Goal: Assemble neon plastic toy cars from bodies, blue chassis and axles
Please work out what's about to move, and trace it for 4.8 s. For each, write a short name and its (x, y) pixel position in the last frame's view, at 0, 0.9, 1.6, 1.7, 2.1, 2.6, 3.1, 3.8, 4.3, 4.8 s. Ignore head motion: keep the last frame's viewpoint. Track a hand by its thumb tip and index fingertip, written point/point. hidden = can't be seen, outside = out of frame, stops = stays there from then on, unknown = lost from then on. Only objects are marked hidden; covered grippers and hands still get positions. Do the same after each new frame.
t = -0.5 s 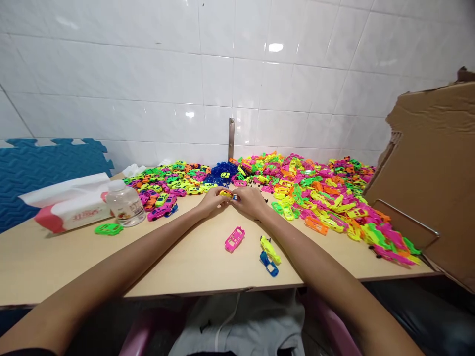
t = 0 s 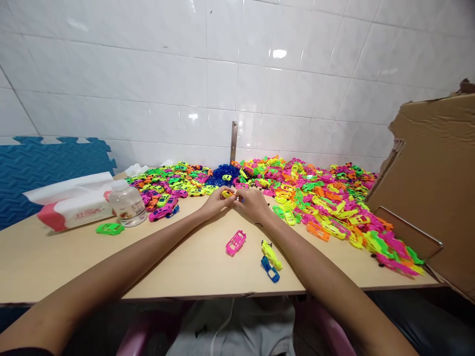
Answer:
right hand: (233, 202)/(236, 199) (236, 199)/(235, 205) (237, 200)/(235, 204) (237, 201)/(235, 204) (236, 200)/(234, 202) (236, 195)/(232, 198) (240, 196)/(237, 194) (236, 198)/(235, 202) (238, 196)/(238, 205) (233, 197)/(237, 209)

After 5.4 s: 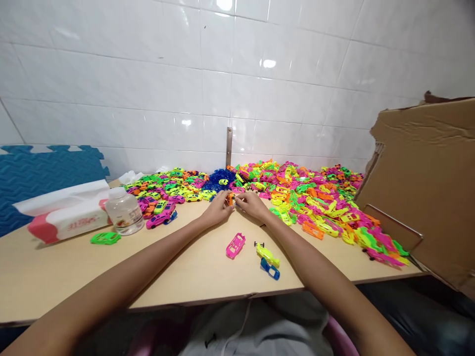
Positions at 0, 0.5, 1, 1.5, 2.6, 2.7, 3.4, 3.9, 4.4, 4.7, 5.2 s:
axle with black wheels: hidden (255, 208) (255, 208) (237, 199) (232, 200) (232, 200) (233, 201) hidden hidden hidden hidden
right hand: (236, 199)/(239, 208) (261, 195)/(262, 198) (251, 197)/(254, 197) (232, 203)/(234, 205) (232, 203)/(233, 206) (232, 204)/(233, 206) (235, 204)/(232, 209) (235, 204)/(233, 210) stops

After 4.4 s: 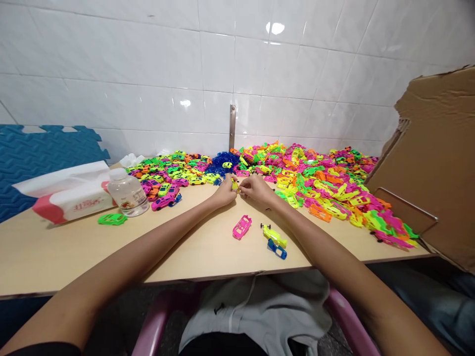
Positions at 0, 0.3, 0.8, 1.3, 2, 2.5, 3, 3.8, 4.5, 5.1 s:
yellow and orange toy car: (235, 186) (235, 187) (235, 187) (235, 184) (237, 183) (239, 180) (236, 182) (236, 178) (235, 176) (227, 175)
left hand: (236, 193)/(236, 181) (236, 193)/(236, 181) (235, 193)/(237, 181) (241, 194)/(240, 177) (238, 175)/(238, 185) (242, 185)/(244, 177) (238, 186)/(239, 184) (238, 184)/(239, 175) (241, 180)/(240, 179) unknown

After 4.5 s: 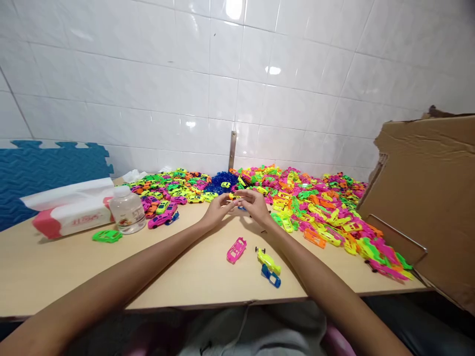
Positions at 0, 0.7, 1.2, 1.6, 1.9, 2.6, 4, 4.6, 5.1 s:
yellow and orange toy car: (233, 197) (225, 196) (230, 199) (231, 201) (232, 205) (231, 206) (227, 203) (193, 186) (200, 212)
right hand: (239, 201)/(234, 194) (233, 203)/(230, 196) (233, 200)/(230, 203) (235, 203)/(233, 211) (236, 204)/(235, 213) (233, 204)/(234, 215) (231, 203)/(230, 213) (245, 202)/(241, 202) (246, 204)/(244, 208)

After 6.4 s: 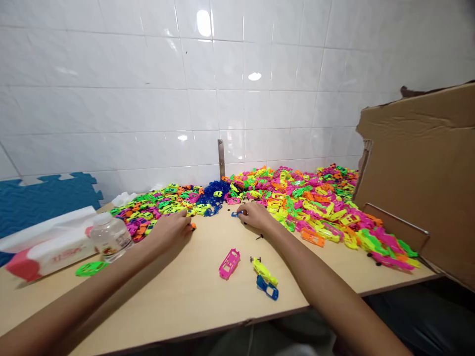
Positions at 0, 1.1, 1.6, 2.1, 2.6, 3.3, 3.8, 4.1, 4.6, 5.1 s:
neon yellow car body: (218, 194) (218, 194) (221, 191) (214, 215) (216, 218) (213, 221) (216, 221) (217, 223) (213, 221) (213, 223)
blue plastic car insert: (236, 215) (241, 213) (242, 212) (241, 210) (227, 215) (218, 221) (217, 220) (220, 219) (216, 224) (219, 223)
left hand: (189, 228)/(187, 233) (218, 206)/(217, 204) (223, 198)/(226, 194) (216, 221)/(211, 216) (219, 225)/(219, 215) (213, 225)/(214, 218) (217, 230)/(217, 219) (219, 227)/(219, 221) (215, 224)/(218, 220) (217, 231)/(220, 222)
right hand: (241, 215)/(238, 215) (244, 212)/(244, 212) (244, 213)/(241, 208) (239, 213)/(237, 209) (228, 215)/(222, 211) (220, 222)/(219, 221) (220, 222)/(223, 216) (220, 222)/(222, 218) (218, 225)/(219, 223) (223, 220)/(221, 223)

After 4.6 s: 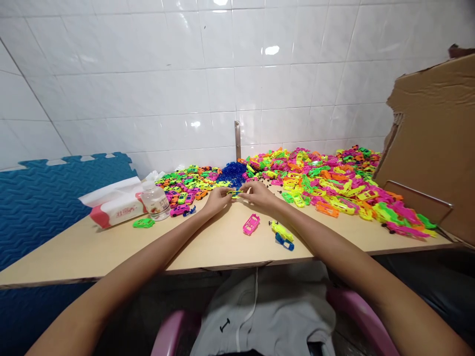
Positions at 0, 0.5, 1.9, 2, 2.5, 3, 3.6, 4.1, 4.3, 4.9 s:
right hand: (239, 195)/(239, 195) (243, 192)/(241, 194) (239, 197)/(244, 196) (241, 197)/(244, 196) (242, 195)/(245, 190) (245, 193)/(247, 193) (249, 193)/(245, 194) (242, 195)/(241, 197) (243, 188)/(241, 190) (243, 189)/(243, 189)

